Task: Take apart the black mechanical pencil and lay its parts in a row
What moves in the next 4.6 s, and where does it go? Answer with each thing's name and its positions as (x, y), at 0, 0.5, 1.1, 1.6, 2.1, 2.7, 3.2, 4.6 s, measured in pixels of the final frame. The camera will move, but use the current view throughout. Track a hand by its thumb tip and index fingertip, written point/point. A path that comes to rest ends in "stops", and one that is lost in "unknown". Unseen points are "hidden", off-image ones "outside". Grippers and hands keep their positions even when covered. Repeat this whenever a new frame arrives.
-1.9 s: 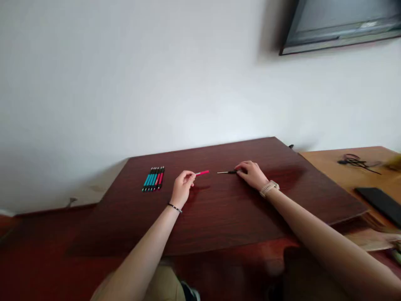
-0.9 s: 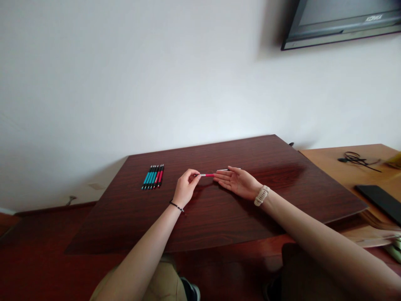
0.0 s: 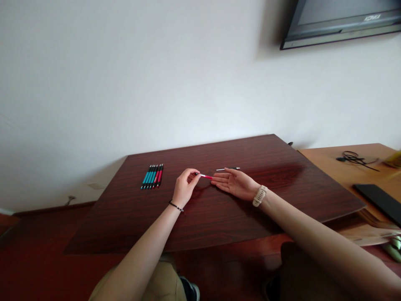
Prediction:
red pen barrel: (206, 176) (205, 175) (205, 175) (196, 172) (197, 174) stops
small white plunger piece: hidden hidden (215, 177) (222, 194) hidden hidden hidden hidden
left hand: (199, 175)/(200, 174) (199, 174)/(198, 173) (198, 174)/(197, 173) (193, 172)/(192, 171) (191, 177)/(191, 178) (181, 174)/(181, 170) (177, 175)/(181, 176) (198, 178)/(202, 177)
right hand: (224, 170)/(215, 174) (224, 171)/(216, 173) (222, 175)/(216, 173) (219, 178)/(218, 175) (212, 201)/(205, 189) (215, 202)/(208, 189) (216, 203)/(208, 189) (230, 188)/(226, 187)

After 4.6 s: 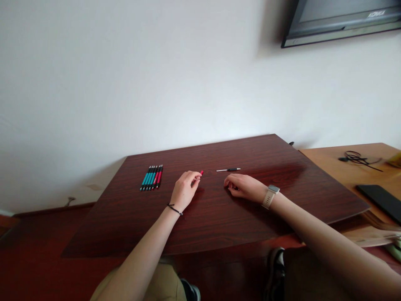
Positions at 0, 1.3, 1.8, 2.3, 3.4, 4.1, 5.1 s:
left hand: (198, 179)/(202, 178) (203, 182)/(208, 183) (202, 178)/(210, 175) (204, 178)/(212, 170) (197, 180)/(196, 180) (198, 180)/(196, 181) (184, 173)/(185, 174)
right hand: (231, 189)/(226, 188) (223, 191)/(217, 189) (224, 191)/(217, 191) (223, 188)/(214, 180) (213, 177)/(207, 170) (215, 179)/(209, 169) (236, 168)/(235, 168)

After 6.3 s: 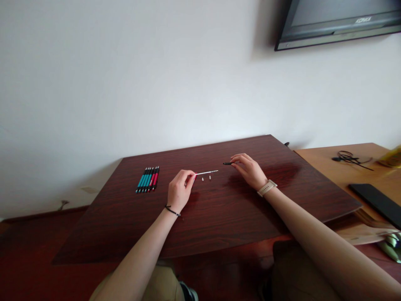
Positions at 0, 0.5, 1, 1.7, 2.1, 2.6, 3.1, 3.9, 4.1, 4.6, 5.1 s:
black pen grip section: (228, 163) (246, 163) stops
right hand: (233, 164)/(231, 163) (250, 163)/(250, 163) (251, 163)/(251, 162) (245, 165)/(246, 165) (244, 166)/(249, 150) (230, 173)/(227, 166) (224, 177)/(221, 178) (221, 176)/(219, 177) (221, 175)/(216, 175) (222, 179)/(218, 175) (218, 177)/(218, 174)

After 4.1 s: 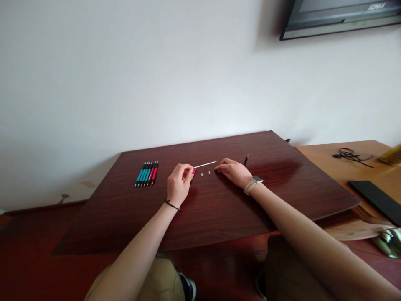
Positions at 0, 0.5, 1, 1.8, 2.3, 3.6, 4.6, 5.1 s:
thin white pen refill: (204, 165) (205, 165) (204, 165) (205, 165) (204, 166) (205, 165) (227, 169) (227, 172)
left hand: (192, 170)/(192, 171) (193, 171)/(193, 171) (192, 170)/(193, 171) (193, 171)/(193, 172) (193, 171)/(193, 172) (193, 170)/(192, 172) (206, 182)/(206, 184) (205, 181)/(206, 183)
right hand: (221, 170)/(215, 170) (222, 174)/(217, 171) (217, 173)/(217, 169) (219, 172)/(218, 172) (222, 170)/(217, 168) (224, 171)/(223, 170) (228, 174)/(224, 173) (229, 174)/(224, 174)

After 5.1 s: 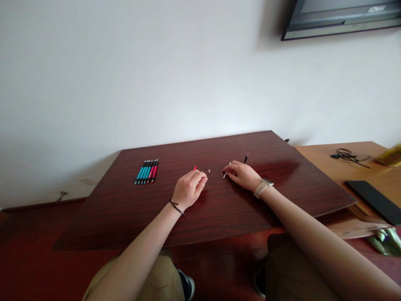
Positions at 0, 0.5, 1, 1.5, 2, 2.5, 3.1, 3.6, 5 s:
black pen grip section: (246, 159) (246, 159) (246, 159) (246, 159) (246, 159) (246, 159) (226, 165) (211, 176) (211, 176)
silver cone pen tip: (247, 154) (247, 154) (247, 154) (247, 154) hidden hidden (233, 163) (217, 174) (217, 174)
right hand: (229, 173)/(224, 173) (229, 173)/(226, 175) (229, 173)/(226, 175) (227, 173)/(224, 176) (234, 165)/(227, 160) (246, 158)/(250, 144) (232, 160)/(236, 156) (217, 173)/(218, 172) (218, 173)/(219, 176)

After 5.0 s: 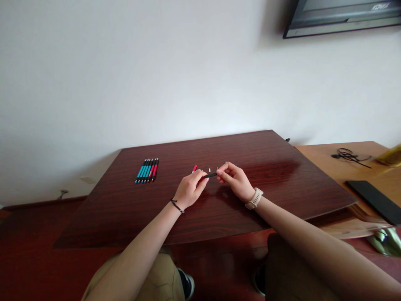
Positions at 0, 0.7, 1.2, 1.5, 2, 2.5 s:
black pen grip section: (211, 175) (210, 179) (197, 169) (181, 167) (180, 170) (181, 171)
silver cone pen tip: (217, 173) (216, 178) (221, 171) (234, 161) (235, 165) (235, 165)
left hand: (208, 180)/(208, 179) (208, 179)/(206, 183) (194, 170)/(197, 176) (181, 166)/(181, 168) (181, 171)/(180, 172) (181, 171)/(180, 171)
right hand: (218, 172)/(220, 174) (216, 176)/(218, 178) (220, 170)/(222, 172) (234, 164)/(235, 164) (237, 167)/(236, 167) (237, 167)/(236, 167)

